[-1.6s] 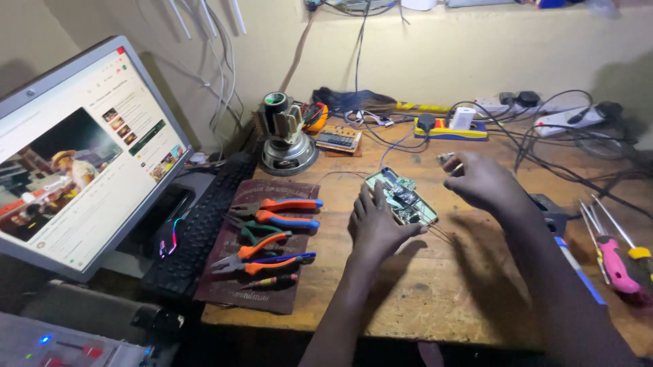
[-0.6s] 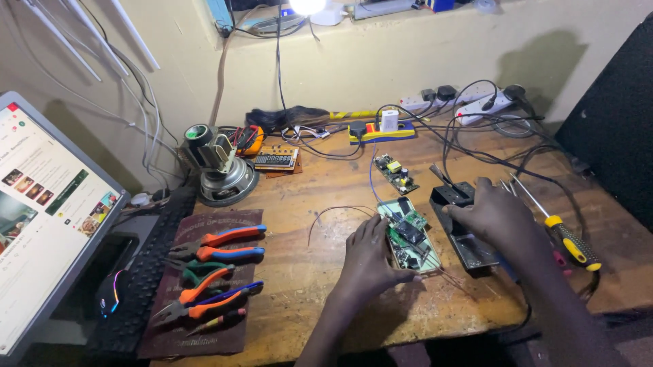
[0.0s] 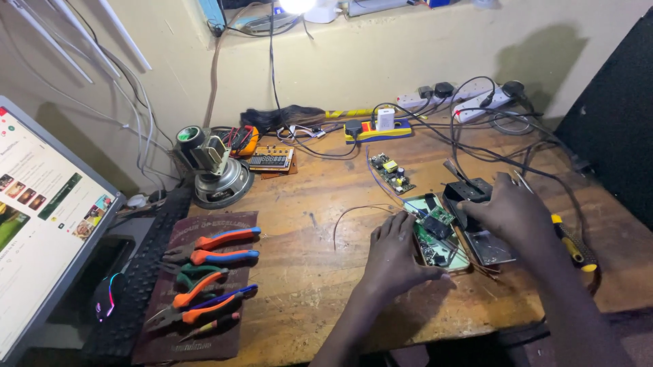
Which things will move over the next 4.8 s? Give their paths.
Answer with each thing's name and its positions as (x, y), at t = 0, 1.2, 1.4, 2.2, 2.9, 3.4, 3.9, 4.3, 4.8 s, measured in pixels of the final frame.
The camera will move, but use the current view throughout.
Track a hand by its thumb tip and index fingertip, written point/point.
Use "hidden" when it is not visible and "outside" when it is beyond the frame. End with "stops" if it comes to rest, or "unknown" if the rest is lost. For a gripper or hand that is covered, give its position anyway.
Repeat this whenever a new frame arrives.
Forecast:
thin loose wires: (359, 208) (362, 137) (348, 136) (258, 116) (258, 104) (256, 113) (260, 117) stops
left hand: (448, 273)/(413, 210) (354, 161)/(349, 141) (317, 161)/(324, 156) (254, 171)/(210, 151) (265, 180)/(234, 160) (254, 180)/(231, 164) (170, 223)/(172, 213) (151, 290)/(163, 272) (185, 342)/(167, 296)
right hand: (459, 206)/(497, 186) (381, 141)/(372, 124) (378, 124)/(369, 116) (272, 130)/(276, 119) (269, 136)/(268, 132) (267, 149)/(263, 144) (214, 266)/(213, 234) (174, 283)/(187, 249) (163, 287)/(195, 242)

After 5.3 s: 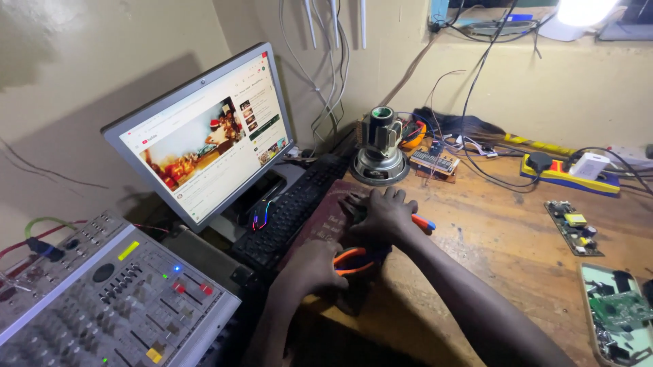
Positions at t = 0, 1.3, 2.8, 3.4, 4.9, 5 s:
orange-blue pliers and green cutters: (386, 216) (405, 207) outside outside outside outside
orange pliers with small screwdriver bunch: (349, 263) (346, 235) outside outside outside outside
left hand: (351, 285)/(339, 262) (357, 228)/(354, 228) outside outside outside outside
right hand: (342, 230)/(375, 202) (402, 200)/(420, 192) outside outside outside outside

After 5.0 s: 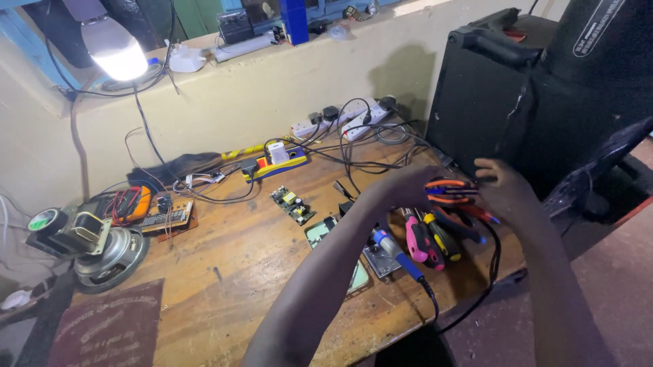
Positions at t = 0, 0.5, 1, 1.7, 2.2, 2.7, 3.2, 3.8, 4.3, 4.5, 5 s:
thin loose wires: (144, 171) (144, 171) (144, 171) (144, 171) (144, 171) (144, 171) (144, 171) (144, 171) (144, 171) (144, 171) (124, 170)
small circuit board with yellow transformer: (293, 205) (293, 205) (293, 205) (293, 205) (293, 205) (294, 204) (293, 194) (283, 193) (174, 193) (162, 200) (162, 207)
orange pliers with small screwdriver bunch: (449, 191) (444, 220) (415, 211) (401, 214) (406, 219) (406, 219) (406, 219) (406, 219) hidden hidden hidden
left hand: (435, 213)/(442, 184) (417, 226)/(447, 207) (393, 188)/(404, 180) (332, 198)/(333, 186) (316, 208)/(315, 197) (291, 220)/(269, 195) (299, 221)/(293, 199) (265, 218)/(252, 202) (156, 228)/(128, 220) (163, 223)/(163, 227) (100, 199)/(103, 199)
right hand: (464, 188)/(475, 164) (467, 193)/(453, 181) (404, 227)/(408, 206) (398, 240)/(405, 231) (406, 236)/(403, 230) (359, 193)/(357, 183) (292, 207)/(295, 197) (274, 207)/(292, 195) (170, 209)/(176, 192) (167, 211)/(171, 197) (164, 217)/(165, 202)

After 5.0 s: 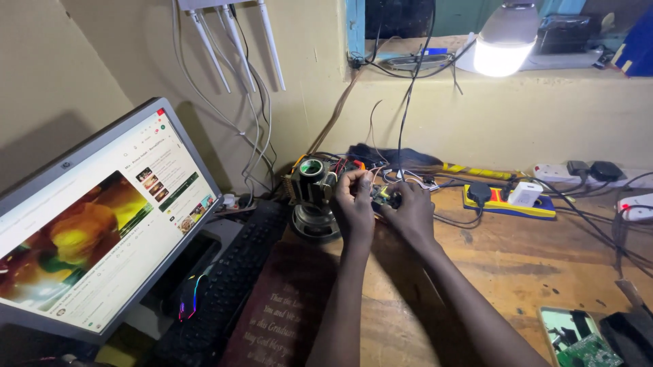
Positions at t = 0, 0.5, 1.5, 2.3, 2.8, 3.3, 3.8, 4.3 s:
thin loose wires: (373, 148) (369, 213) (411, 242) (387, 269) stops
small circuit board with yellow transformer: (386, 196) (373, 192) (406, 186) stops
metal transformer block: (313, 187) (313, 187) (313, 187) (309, 185) (299, 177) (321, 176) (334, 173) (395, 193)
black tape roll with green core: (311, 169) (311, 169) (311, 169) (311, 169) (309, 172) (338, 170) (360, 167) (436, 189)
round silver speaker: (316, 219) (316, 219) (316, 219) (316, 219) (316, 219) (346, 216) (346, 218) (335, 216)
left hand: (367, 173)/(367, 173) (362, 210)/(365, 211) (323, 189)/(274, 186) (326, 195)/(286, 186) (329, 186)/(288, 175) (341, 183)/(299, 169) (366, 223)/(304, 180) (346, 213)/(306, 180)
right hand: (385, 206)/(390, 192) (380, 216)/(386, 202) (405, 223)/(404, 211) (324, 179)/(327, 140) (298, 191)/(297, 153) (321, 190)/(325, 149) (334, 184)/(351, 149) (404, 194)/(419, 168)

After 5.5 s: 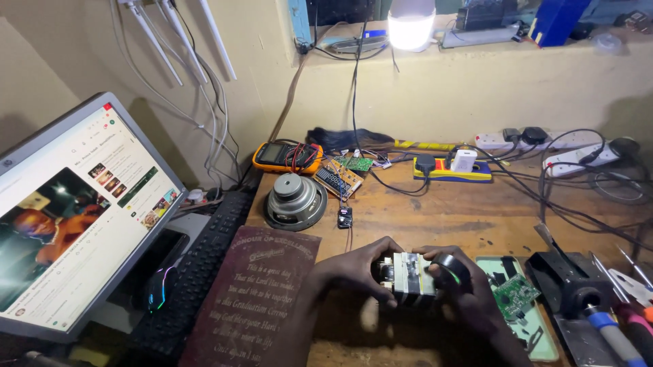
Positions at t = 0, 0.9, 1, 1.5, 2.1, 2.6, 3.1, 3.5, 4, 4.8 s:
black tape roll with green core: (452, 270) (442, 255) (442, 256) (452, 251) (474, 247) (460, 245) (443, 255) (458, 254) (449, 259) (468, 253)
round silver speaker: (295, 200) (287, 196) (286, 194) (295, 181) (404, 224) (404, 223) (402, 222) (410, 227) (405, 225) (405, 225)
left hand: (389, 302)/(402, 261) (301, 192)/(276, 173) (301, 191)/(278, 169) (313, 189)/(286, 161) (415, 236)/(400, 199) (415, 232)/(393, 198) (419, 234)/(390, 203) (401, 217)/(401, 211) (411, 241)/(408, 245) (411, 248)/(410, 241)
right hand: (433, 268)/(426, 259) (422, 252)/(420, 242) (423, 253)/(420, 242) (435, 247)/(437, 236) (455, 240)/(466, 231) (447, 246)/(454, 233) (430, 253)/(435, 236) (446, 256)/(456, 228) (437, 262)/(445, 235) (453, 265)/(474, 234)

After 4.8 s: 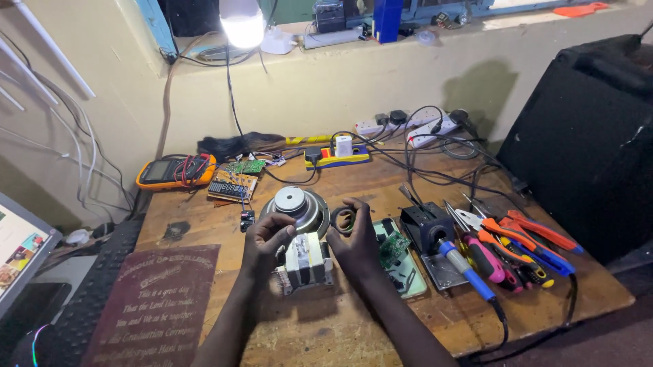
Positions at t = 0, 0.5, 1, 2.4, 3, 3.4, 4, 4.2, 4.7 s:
pale green phone case holding circuit parts: (398, 258) (398, 258) (398, 258) (390, 240) (393, 237) (393, 243) (380, 262) stops
black tape roll with green core: (345, 219) (370, 211) (373, 212) (387, 248) (395, 251) (407, 251) (374, 222) (370, 225) hidden
left hand: (294, 227)/(295, 221) (296, 227)/(301, 231) (295, 227)/(301, 233) (380, 217)/(378, 201) (373, 225)/(377, 212) (363, 220)/(372, 225) (342, 214)/(348, 202) (322, 213)/(328, 200) (306, 212)/(310, 205)
right hand: (330, 232)/(344, 201) (365, 224)/(370, 203) (368, 225)/(372, 201) (371, 259)/(393, 229) (393, 267)/(396, 236) (399, 265)/(412, 234) (374, 233)/(373, 206) (371, 231)/(370, 208) (343, 226)/(334, 211)

